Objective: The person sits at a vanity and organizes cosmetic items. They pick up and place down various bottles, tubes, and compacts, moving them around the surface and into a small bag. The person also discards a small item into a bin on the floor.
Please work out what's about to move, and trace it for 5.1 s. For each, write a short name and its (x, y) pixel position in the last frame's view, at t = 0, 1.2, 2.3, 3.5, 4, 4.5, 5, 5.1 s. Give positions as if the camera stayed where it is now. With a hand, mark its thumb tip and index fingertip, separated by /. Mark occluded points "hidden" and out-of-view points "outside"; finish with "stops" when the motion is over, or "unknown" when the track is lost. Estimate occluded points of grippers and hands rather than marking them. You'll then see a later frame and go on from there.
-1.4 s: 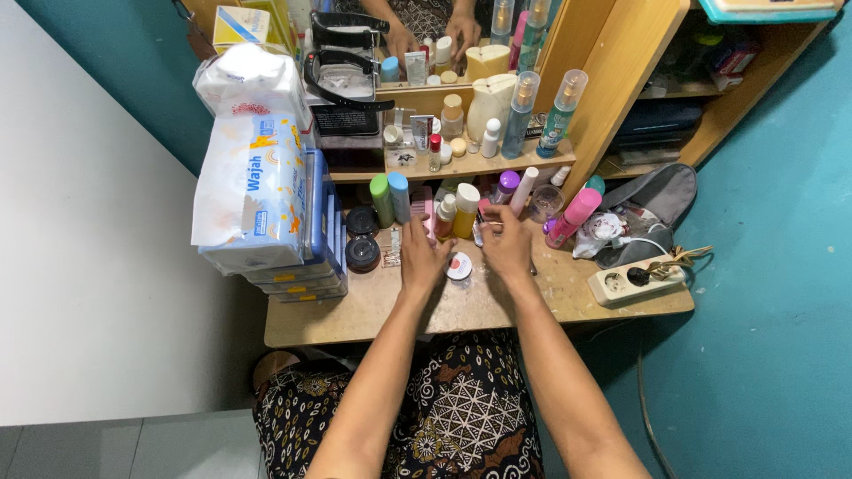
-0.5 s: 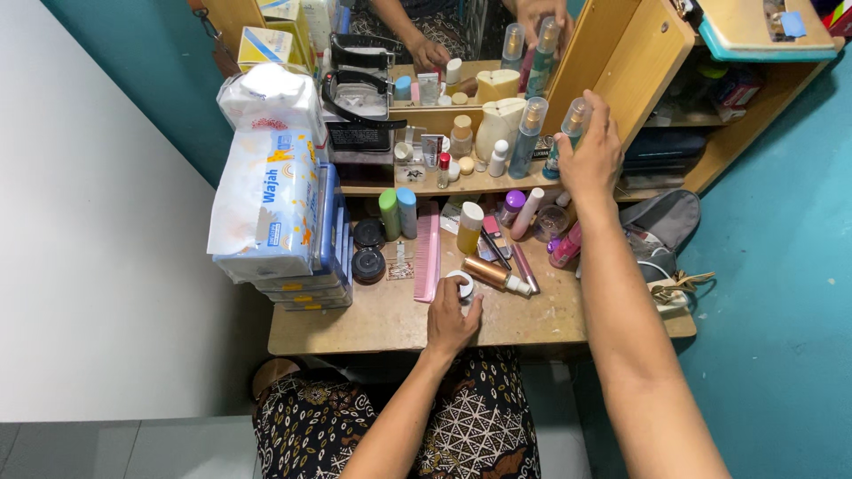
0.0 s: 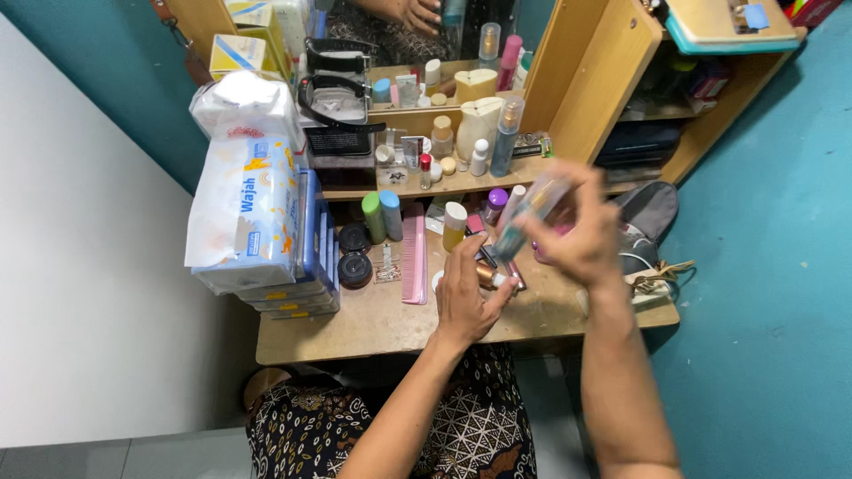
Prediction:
teal spray bottle with clear cap: (528, 217) (482, 280) (504, 270) (501, 272) (499, 273) stops
small flat black packet: (527, 149) (529, 150) outside outside (516, 169) stops
left hand: (510, 281)/(482, 243) (497, 296)/(478, 274) (523, 286)/(501, 267) (520, 290)/(499, 269) (519, 290)/(498, 269) (518, 294)/(496, 273) stops
right hand: (523, 218)/(557, 169) (540, 156)/(543, 144) outside (629, 11)/outside (662, 12)/outside (646, 36)/(670, 4) (670, 27)/outside (674, 24)/outside

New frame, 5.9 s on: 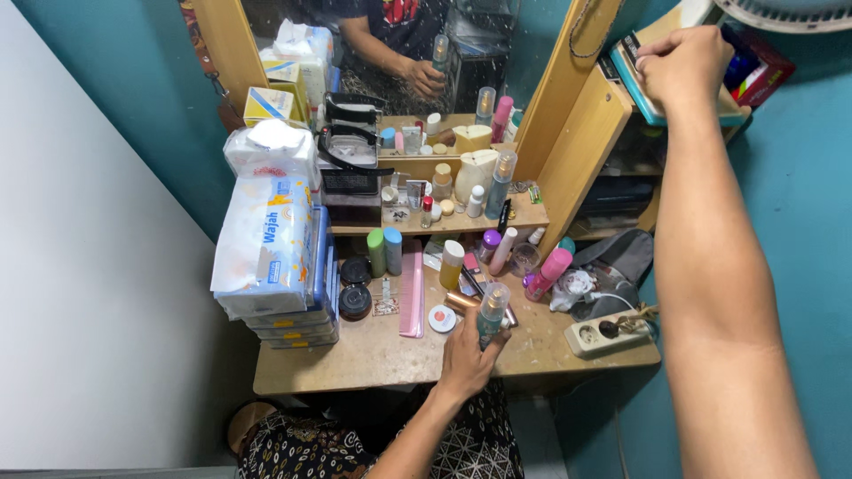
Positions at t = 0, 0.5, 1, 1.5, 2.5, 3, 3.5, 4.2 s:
right hand: (645, 59)/(646, 50) (630, 64)/(625, 50) (632, 59)/(628, 51) (544, 164)/(544, 161) (630, 85)/(633, 83) (616, 72)/(625, 61) (623, 80)/(625, 58) (516, 197)/(529, 187)

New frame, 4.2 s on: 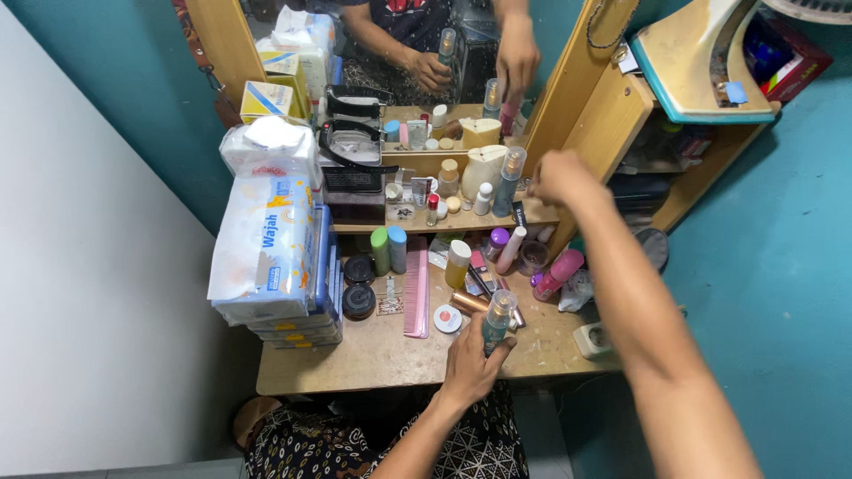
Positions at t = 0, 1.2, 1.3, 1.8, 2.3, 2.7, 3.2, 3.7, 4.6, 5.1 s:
small flat black packet: (519, 214) (661, 68) (651, 59) (637, 70) (640, 70) (654, 56) (524, 206) (524, 206) hidden hidden
metal nail clipper: hidden hidden hidden hidden hidden hidden hidden hidden (549, 159) (548, 182)
right hand: (528, 196)/(541, 185) (661, 55)/(675, 46) (652, 58)/(670, 48) (641, 74)/(660, 65) (637, 96)/(665, 65) (657, 75)/(677, 61) (648, 79)/(657, 69) (570, 125)/(573, 124) (560, 168)/(567, 159) (563, 182)/(562, 178)

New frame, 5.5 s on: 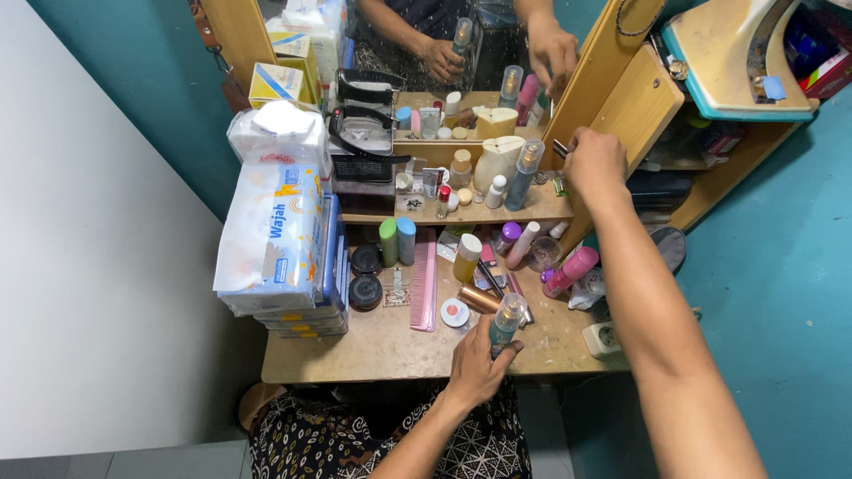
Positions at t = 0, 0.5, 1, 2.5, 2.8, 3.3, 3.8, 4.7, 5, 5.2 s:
metal nail clipper: (560, 149) (661, 39) (668, 23) (670, 29) (654, 37) (557, 173) (555, 176) hidden hidden hidden
left hand: (520, 343)/(504, 322) (526, 343)/(508, 322) (527, 343)/(508, 322) (530, 346)/(511, 323) (529, 346)/(513, 323) (521, 347)/(503, 324) (512, 343)/(493, 320) stops
right hand: (574, 153)/(573, 147) (695, 67)/(690, 58) (696, 23)/(693, 19) (699, 43)/(696, 31) (686, 63)/(682, 58) (557, 180)/(563, 180) (565, 186)/(568, 184) (552, 193)/(557, 172) (555, 210)/(554, 194) (566, 181)/(562, 166)

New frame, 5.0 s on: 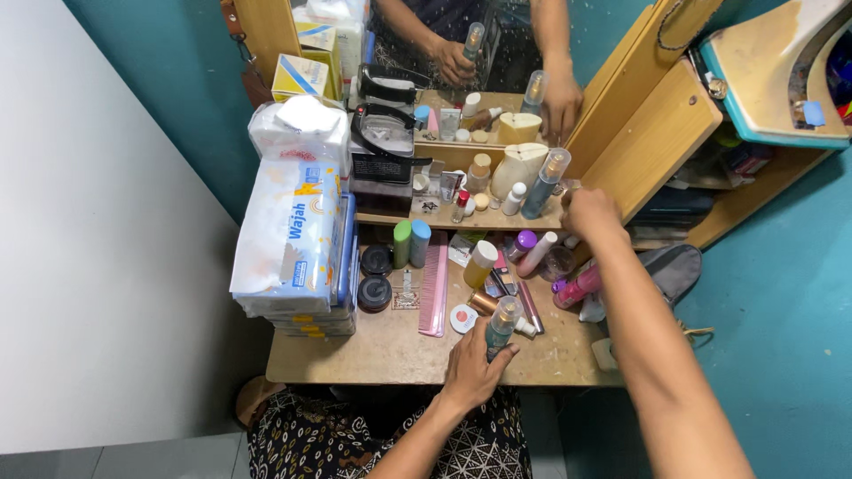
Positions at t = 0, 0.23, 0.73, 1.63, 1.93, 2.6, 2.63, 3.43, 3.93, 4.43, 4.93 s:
teal spray bottle with clear cap: (501, 327) (502, 326) (501, 327) (493, 330) (433, 343) (200, 425) (202, 421) (192, 421) (194, 421) (190, 415) (226, 376)
small scrap of trash: hidden hidden hidden (605, 181) (507, 266) hidden hidden hidden hidden hidden hidden
left hand: (515, 346)/(497, 325) (515, 346)/(496, 325) (514, 347)/(495, 327) (508, 348)/(489, 330) (453, 353)/(431, 336) (218, 421)/(198, 412) (220, 419)/(201, 411) (210, 407)/(193, 400) (212, 409)/(194, 402) (209, 403)/(195, 395) (255, 379)/(244, 358)
right hand: (566, 218)/(566, 202) (579, 189)/(575, 174) (576, 198)/(564, 180) (617, 180)/(610, 172) (521, 267)/(513, 257) (281, 407)/(266, 396) (283, 405)/(269, 394) (308, 398)/(289, 394) (302, 395)/(289, 388) (268, 401)/(270, 388) (284, 387)/(284, 380)

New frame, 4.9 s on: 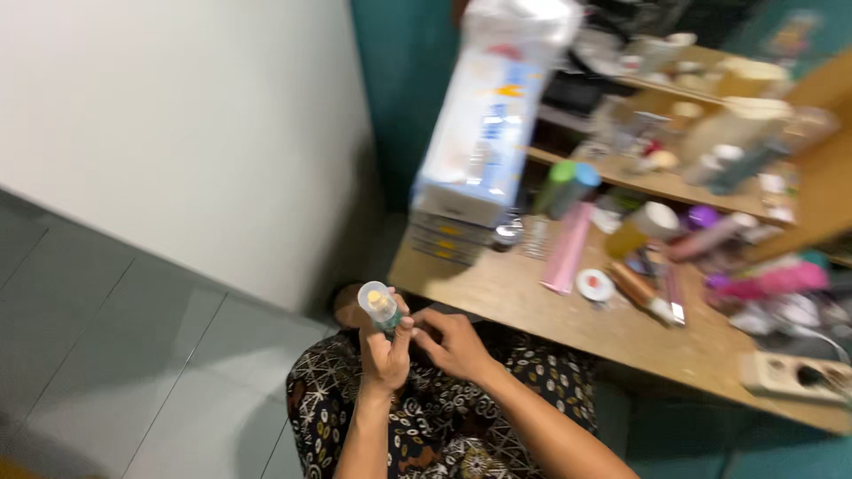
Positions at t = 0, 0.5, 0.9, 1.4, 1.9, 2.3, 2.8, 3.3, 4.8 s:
teal spray bottle with clear cap: (381, 307) (638, 264) (672, 259) (646, 256) (636, 256) (632, 255) (628, 259) (630, 261) (732, 189)
blue spray bottle with clear cap: (765, 153) (765, 153) (765, 153) (765, 153) (765, 153) (765, 153) (765, 153) (765, 153) (777, 196)
left hand: (407, 319)/(396, 297) (643, 294)/(643, 264) (689, 289)/(681, 264) (660, 283)/(648, 260) (649, 280)/(638, 255) (644, 279)/(634, 253) (639, 282)/(627, 258) (641, 284)/(631, 256) (732, 219)/(733, 183)
right hand: (415, 335)/(415, 328) (824, 252)/(832, 241) (766, 221)/(765, 212) (720, 236)/(743, 216) (745, 201)/(750, 185) (756, 188)/(761, 175) (758, 169)/(758, 167) (771, 165)/(769, 158) (757, 187)/(781, 166)

